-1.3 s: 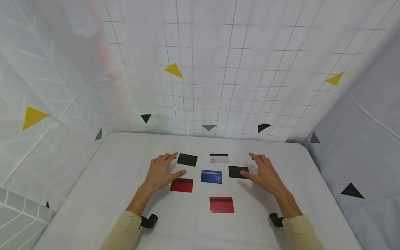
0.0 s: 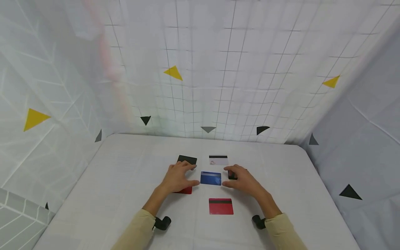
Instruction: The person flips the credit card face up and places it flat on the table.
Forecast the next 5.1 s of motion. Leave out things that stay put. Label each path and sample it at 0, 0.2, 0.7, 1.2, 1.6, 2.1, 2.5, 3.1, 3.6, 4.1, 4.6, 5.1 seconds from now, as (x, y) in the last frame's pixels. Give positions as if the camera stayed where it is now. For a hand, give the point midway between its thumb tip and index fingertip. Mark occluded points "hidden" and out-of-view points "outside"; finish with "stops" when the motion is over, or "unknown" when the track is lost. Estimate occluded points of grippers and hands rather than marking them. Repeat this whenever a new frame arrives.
left hand: (202, 175) (204, 176) (206, 178) (206, 178) (207, 178) (207, 178) (207, 178) (208, 176) (208, 177) (209, 180) (210, 181) (213, 181)
right hand: (227, 178) (226, 179) (224, 180) (224, 180) (224, 181) (224, 181) (224, 181) (224, 181) (224, 178) (221, 176) (219, 175) (217, 175)

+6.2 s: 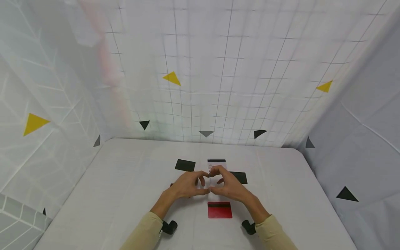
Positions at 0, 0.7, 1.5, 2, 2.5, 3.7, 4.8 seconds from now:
left hand: (213, 185) (211, 181) (211, 180) (211, 180) (210, 181) (206, 179) (205, 181)
right hand: (213, 180) (214, 180) (215, 182) (216, 183) (219, 183) stops

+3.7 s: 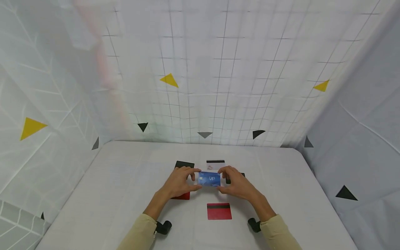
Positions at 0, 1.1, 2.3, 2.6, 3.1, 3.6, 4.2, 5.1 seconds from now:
left hand: (205, 180) (204, 182) (203, 183) (203, 183) (203, 183) (202, 182) (193, 181) (176, 191)
right hand: (222, 182) (221, 183) (221, 185) (221, 185) (220, 184) (219, 182) (210, 182) (192, 194)

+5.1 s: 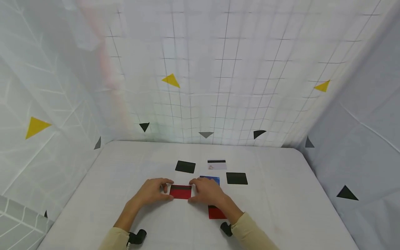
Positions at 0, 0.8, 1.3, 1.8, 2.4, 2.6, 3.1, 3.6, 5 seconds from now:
red VIP credit card: (181, 192) (181, 192) (181, 192) (181, 192) (182, 191) (182, 190) (185, 188) stops
left hand: (177, 191) (177, 192) (177, 192) (177, 192) (178, 191) (179, 190) (180, 190) (182, 191) (189, 194)
right hand: (193, 193) (193, 193) (194, 193) (194, 194) (194, 193) (194, 193) (197, 191) (199, 189) (195, 184)

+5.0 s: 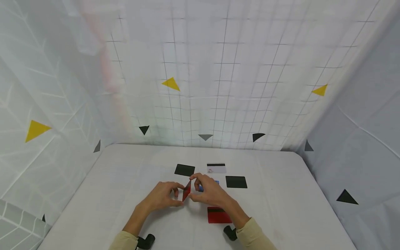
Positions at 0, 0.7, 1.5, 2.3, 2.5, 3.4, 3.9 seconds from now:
left hand: (188, 197) (192, 196) (191, 194) (188, 191) (188, 191) (184, 192) (181, 192)

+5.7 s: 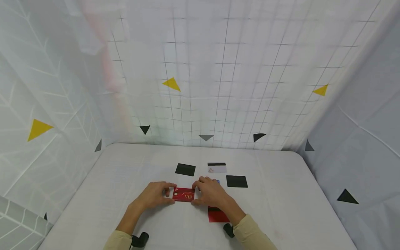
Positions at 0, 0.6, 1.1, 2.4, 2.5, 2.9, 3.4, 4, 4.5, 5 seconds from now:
left hand: (180, 194) (180, 194) (193, 197) (216, 214) (216, 214) (216, 214) (215, 216) (216, 215) (216, 212) (213, 211)
right hand: (196, 197) (198, 195) (209, 195) (231, 215) (231, 215) (232, 215) (232, 215) (231, 216) (231, 213) (230, 209)

